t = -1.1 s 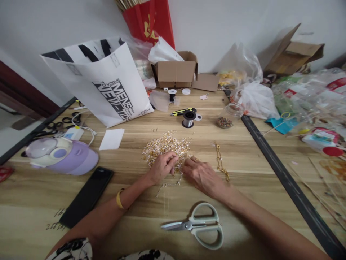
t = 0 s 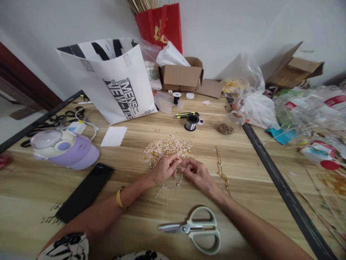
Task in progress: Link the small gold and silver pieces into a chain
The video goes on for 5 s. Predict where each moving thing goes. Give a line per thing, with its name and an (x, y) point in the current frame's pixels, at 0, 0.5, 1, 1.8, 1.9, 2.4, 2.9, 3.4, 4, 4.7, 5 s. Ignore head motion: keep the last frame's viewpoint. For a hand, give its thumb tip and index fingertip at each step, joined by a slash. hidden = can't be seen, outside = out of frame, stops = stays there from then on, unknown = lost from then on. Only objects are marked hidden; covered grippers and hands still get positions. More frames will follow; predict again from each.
left hand: (182, 161)/(180, 167) (184, 164)/(182, 169) (183, 163)/(179, 170) (183, 168)/(181, 170) (182, 167)/(180, 170) (184, 170)/(181, 169) (186, 169)/(181, 167) (185, 168)/(181, 168) (184, 164)/(180, 163) (186, 167)/(181, 165) (184, 172)/(183, 171)
right hand: (181, 169)/(182, 169) (180, 168)/(182, 173) (184, 164)/(184, 167) (185, 164)/(185, 167) (185, 164)/(184, 168) (184, 164)/(184, 168) (184, 165)/(184, 168) (186, 163)/(185, 165) (187, 165)/(185, 165) (186, 167)/(185, 167) (186, 170)/(184, 169)

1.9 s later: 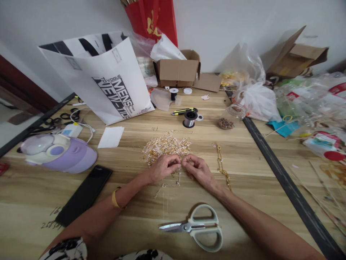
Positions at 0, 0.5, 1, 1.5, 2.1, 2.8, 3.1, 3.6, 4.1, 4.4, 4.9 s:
left hand: (181, 166)/(179, 169) (183, 169)/(180, 167) (185, 167)/(180, 166) (184, 167)/(179, 167) (182, 163)/(179, 161) (185, 166)/(180, 164) (183, 170)/(182, 169) (185, 173)/(182, 173) (185, 165)/(181, 166) stops
right hand: (183, 162)/(183, 166) (182, 163)/(183, 166) (182, 164)/(183, 167) (184, 162)/(184, 164) (186, 164)/(184, 164) (185, 166)/(184, 165) (185, 169)/(183, 168) (185, 170)/(183, 170) (187, 166)/(185, 161) stops

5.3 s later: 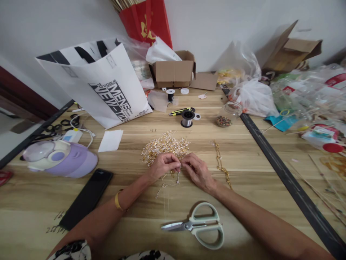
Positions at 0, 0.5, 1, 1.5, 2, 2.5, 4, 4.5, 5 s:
left hand: (183, 165)/(180, 166) (183, 164)/(179, 165) (182, 166)/(178, 165) (181, 166)/(179, 166) (181, 164)/(180, 168) (182, 164)/(181, 167) (183, 166)/(177, 164) (183, 173)/(180, 169) (181, 172)/(179, 169)
right hand: (184, 165)/(181, 165) (183, 167)/(181, 168) (182, 169)/(179, 169) (182, 165)/(181, 165) (181, 165)/(179, 167) (181, 165)/(182, 168) (184, 171)/(182, 171) (182, 172)/(179, 172) (181, 172)/(181, 173)

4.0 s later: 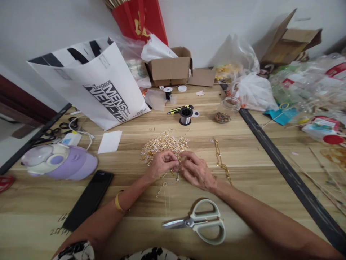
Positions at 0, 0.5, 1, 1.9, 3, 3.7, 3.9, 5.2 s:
left hand: (183, 164)/(177, 162) (183, 171)/(180, 167) (181, 170)/(179, 167) (181, 163)/(180, 165) (183, 167)/(180, 162) (178, 165)/(183, 165) stops

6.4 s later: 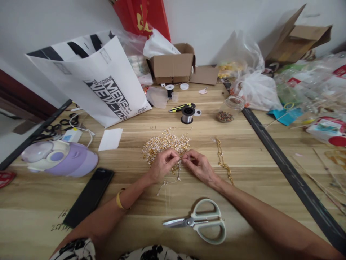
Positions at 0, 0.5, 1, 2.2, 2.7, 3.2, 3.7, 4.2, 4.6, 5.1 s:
left hand: (180, 158)/(178, 162) (182, 157)/(175, 160) (180, 156)/(174, 159) (183, 164)/(185, 160) (182, 164)/(182, 164) (180, 163)/(179, 165) (181, 162)/(181, 164) (182, 164)/(183, 167) (180, 165)/(182, 168) (182, 162)/(183, 162)
right hand: (183, 160)/(184, 162) (185, 158)/(186, 160) (187, 157)/(186, 160) (187, 155)/(187, 158) (188, 154)/(188, 157) (183, 164)/(176, 161) (186, 158)/(183, 163) (186, 156)/(186, 165) (185, 156)/(187, 167) (182, 161)/(182, 159)

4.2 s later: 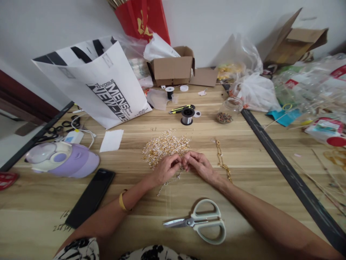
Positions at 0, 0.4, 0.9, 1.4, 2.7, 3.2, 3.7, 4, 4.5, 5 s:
left hand: (182, 164)/(183, 168) (180, 166)/(182, 169) (182, 163)/(183, 163) (181, 161)/(182, 162) (182, 161)/(176, 165) (183, 163)/(180, 164) stops
right hand: (186, 156)/(185, 165) (185, 157)/(187, 167) (182, 162)/(182, 160) (184, 160)/(184, 163) (184, 163)/(185, 165) (183, 163)/(183, 165) (184, 164)/(183, 166) (187, 162)/(184, 157) (185, 163)/(180, 159) (185, 163)/(182, 164)

